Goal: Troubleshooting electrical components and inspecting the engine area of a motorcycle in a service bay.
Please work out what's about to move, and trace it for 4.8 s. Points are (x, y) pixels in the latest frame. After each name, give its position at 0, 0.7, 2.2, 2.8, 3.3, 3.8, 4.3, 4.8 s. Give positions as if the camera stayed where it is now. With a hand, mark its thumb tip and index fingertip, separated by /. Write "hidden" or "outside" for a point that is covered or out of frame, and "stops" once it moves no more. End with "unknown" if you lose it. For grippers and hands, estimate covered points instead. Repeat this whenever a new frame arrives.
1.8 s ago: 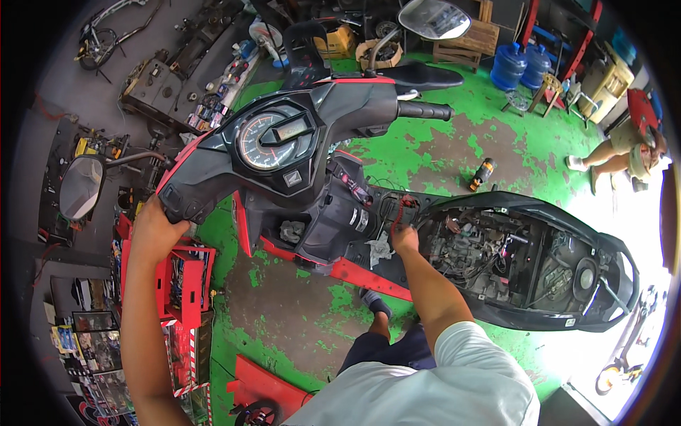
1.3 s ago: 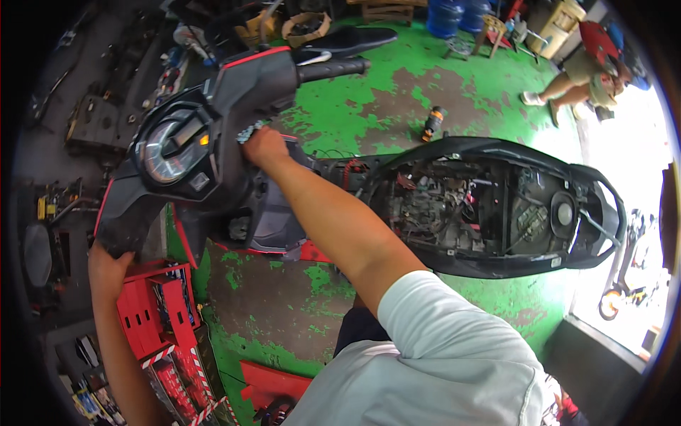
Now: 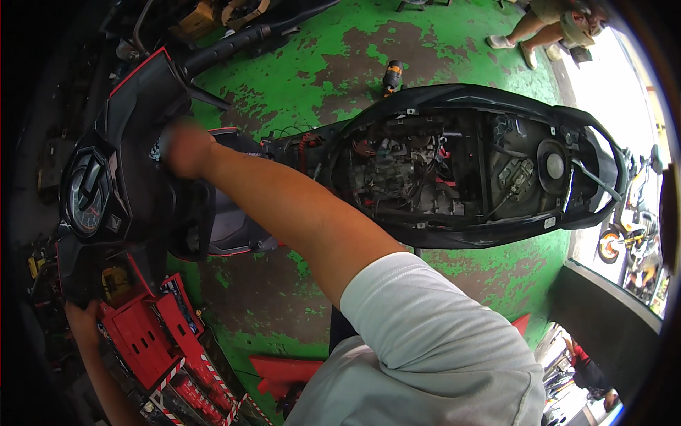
right hand: (169, 162)/(170, 153) (231, 121)/(234, 104) (384, 187)/(381, 172) (381, 179)/(377, 158) (370, 182)/(375, 155) (369, 180)/(373, 158) stops

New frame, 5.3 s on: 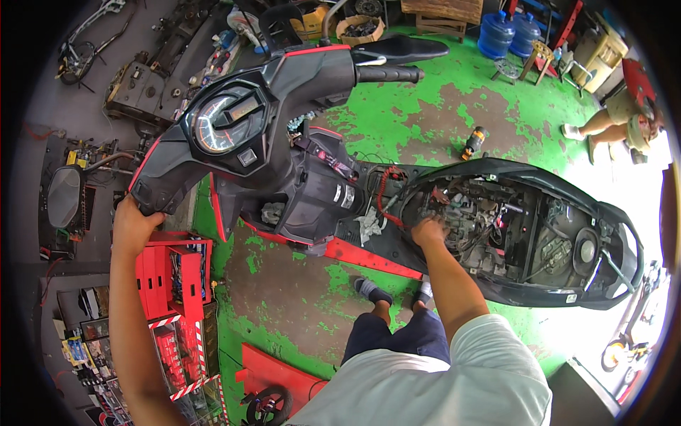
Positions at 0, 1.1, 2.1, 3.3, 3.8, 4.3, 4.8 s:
right hand: (421, 225)/(435, 214) (405, 248)/(412, 245) (354, 106)/(363, 71) (350, 105)/(364, 62) (352, 108)/(365, 62) (357, 105)/(362, 71) (352, 100)/(365, 59)

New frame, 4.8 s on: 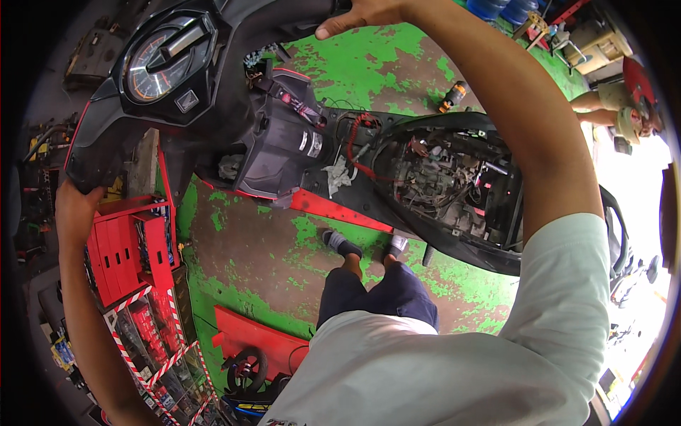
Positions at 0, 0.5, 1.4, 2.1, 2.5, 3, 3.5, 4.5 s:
left hand: (95, 190)/(86, 176) (94, 188)/(84, 170) (97, 190)/(86, 177) (96, 190)/(87, 181) (94, 189)/(85, 176) (94, 190)/(85, 176) (94, 188)/(86, 174) (91, 181)/(84, 162)
right hand: (326, 31)/outside (325, 27)/outside (333, 39)/outside (320, 32)/outside (326, 29)/outside (329, 35)/outside (326, 29)/outside (607, 266)/(619, 268)

